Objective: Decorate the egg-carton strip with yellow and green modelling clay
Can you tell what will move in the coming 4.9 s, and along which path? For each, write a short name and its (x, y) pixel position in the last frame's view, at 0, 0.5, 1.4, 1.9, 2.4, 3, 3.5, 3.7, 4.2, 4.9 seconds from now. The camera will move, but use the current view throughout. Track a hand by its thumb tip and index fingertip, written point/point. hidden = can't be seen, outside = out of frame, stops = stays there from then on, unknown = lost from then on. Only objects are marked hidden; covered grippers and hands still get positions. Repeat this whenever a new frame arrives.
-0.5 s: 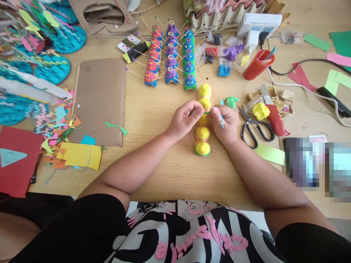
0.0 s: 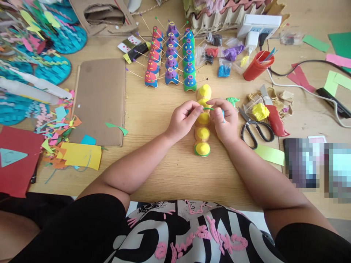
left hand: (203, 105)/(201, 113) (196, 102)/(200, 113) (201, 103)/(198, 115) (209, 111)/(202, 113) (205, 107)/(200, 114) (201, 102)/(200, 112) (202, 106)/(200, 110) (205, 108)/(201, 107) stops
right hand: (214, 108)/(206, 107) (205, 109)/(206, 111) (209, 105)/(213, 114) (212, 103)/(213, 116) (219, 103)/(209, 115) (204, 110)/(205, 110) (200, 113)/(203, 109) (202, 110)/(206, 109) (205, 109)/(208, 113) (208, 109)/(210, 117)

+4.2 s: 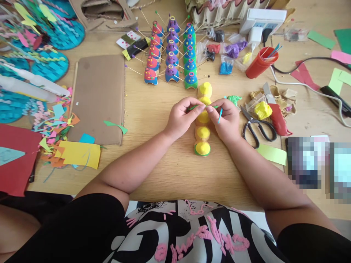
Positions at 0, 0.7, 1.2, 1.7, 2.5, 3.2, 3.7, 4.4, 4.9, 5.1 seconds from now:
egg-carton strip with yellow clay: (203, 118) (203, 118) (203, 118) (203, 118) (203, 118) (207, 111) (207, 108) (204, 106) stops
left hand: (206, 104)/(203, 108) (208, 106)/(200, 116) (206, 104)/(201, 111) (201, 101)/(196, 119) (204, 102)/(200, 113) (203, 102)/(201, 111) (206, 103)/(200, 103) (201, 99)/(199, 97) (196, 91)/(192, 107) (201, 97)/(197, 102)
right hand: (206, 107)/(210, 111) (210, 107)/(212, 115) (210, 104)/(211, 112) (214, 103)/(211, 118) (211, 104)/(213, 119) (217, 97)/(216, 114) (211, 101)/(214, 106) (209, 103)/(213, 104) (216, 100)/(215, 114) (213, 101)/(214, 110)

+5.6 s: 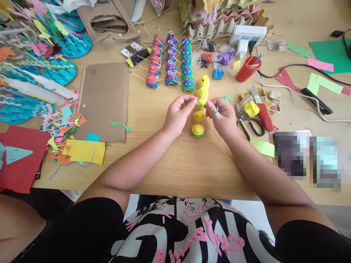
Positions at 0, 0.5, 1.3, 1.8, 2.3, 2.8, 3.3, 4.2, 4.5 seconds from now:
thin green clay strand: (201, 107) (200, 120) stops
thin blue sculpting tool: (218, 109) (217, 121) (215, 121) (216, 119) (219, 117) (219, 117) (218, 116) (223, 113) (228, 116)
left hand: (197, 97)/(194, 99) (194, 117)/(193, 112) (191, 120)/(192, 112) (190, 118)/(191, 113) (192, 117)/(191, 118) (189, 117)/(192, 116) (189, 116)/(193, 114) (187, 116)/(190, 112) (188, 115)/(188, 112)
right hand: (206, 102)/(208, 111) (202, 121)/(208, 124) (201, 121)/(208, 126) (199, 120)/(208, 123) (201, 119)/(208, 119) (204, 118)/(208, 117) (203, 116)/(207, 116) (209, 109)/(212, 111) (221, 106)/(217, 117)

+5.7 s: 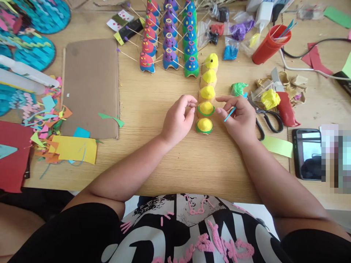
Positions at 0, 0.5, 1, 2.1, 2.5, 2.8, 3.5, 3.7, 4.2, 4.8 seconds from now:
egg-carton strip with yellow clay: (208, 94) (208, 93) (215, 87) (218, 90) (218, 91) (218, 90) (212, 88) (213, 90) (213, 92) (214, 93)
thin green clay strand: (206, 115) (205, 115) (210, 108) (209, 117) (208, 118) (208, 116) (204, 112) stops
thin blue sculpting tool: (235, 109) (226, 107) (235, 104) (244, 108) (241, 111) (243, 106) (230, 115) (231, 119) (232, 121) (231, 124)
left hand: (190, 109)/(195, 103) (192, 109)/(196, 102) (198, 103)/(197, 102) (208, 107)/(209, 112) (208, 108)/(209, 114) (208, 108)/(209, 117) (204, 103)/(206, 111) stops
right hand: (213, 109)/(225, 113) (204, 112)/(219, 114) (214, 106)/(227, 108) (243, 99)/(234, 105) (225, 110)/(226, 110) (225, 102)/(230, 108) (212, 117)/(217, 115) (208, 121)/(214, 117) (205, 124)/(214, 117) (204, 124)/(213, 119)

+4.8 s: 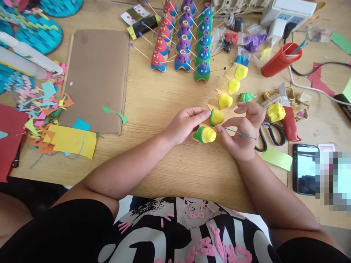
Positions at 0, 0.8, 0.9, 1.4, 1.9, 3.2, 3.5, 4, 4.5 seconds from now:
egg-carton strip with yellow clay: (224, 101) (225, 104) (224, 104) (224, 106) stops
left hand: (216, 109)/(213, 118) (213, 110)/(214, 119) (213, 110)/(213, 120) (217, 113)/(216, 123) (222, 116)/(216, 125) (220, 117)/(216, 126) (221, 119)/(217, 127) (222, 121)/(214, 128) (218, 118)/(212, 129)
right hand: (211, 130)/(220, 126) (212, 130)/(221, 128) (211, 129)/(220, 128) (213, 128)/(222, 130) (212, 128)/(221, 128) (213, 128)/(222, 128) (216, 129)/(222, 129) (216, 128)/(221, 126) (217, 123)/(221, 122)

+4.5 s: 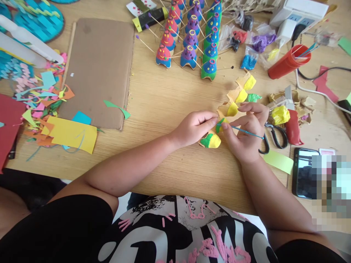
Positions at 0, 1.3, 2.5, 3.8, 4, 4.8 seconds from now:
thin blue sculpting tool: (245, 131) (247, 125) (248, 126) (249, 124) stops
right hand: (222, 123)/(226, 123) (223, 123)/(231, 123) (226, 122)/(231, 123) (227, 123)/(233, 121) (228, 121)/(234, 122) (233, 119)/(235, 117)

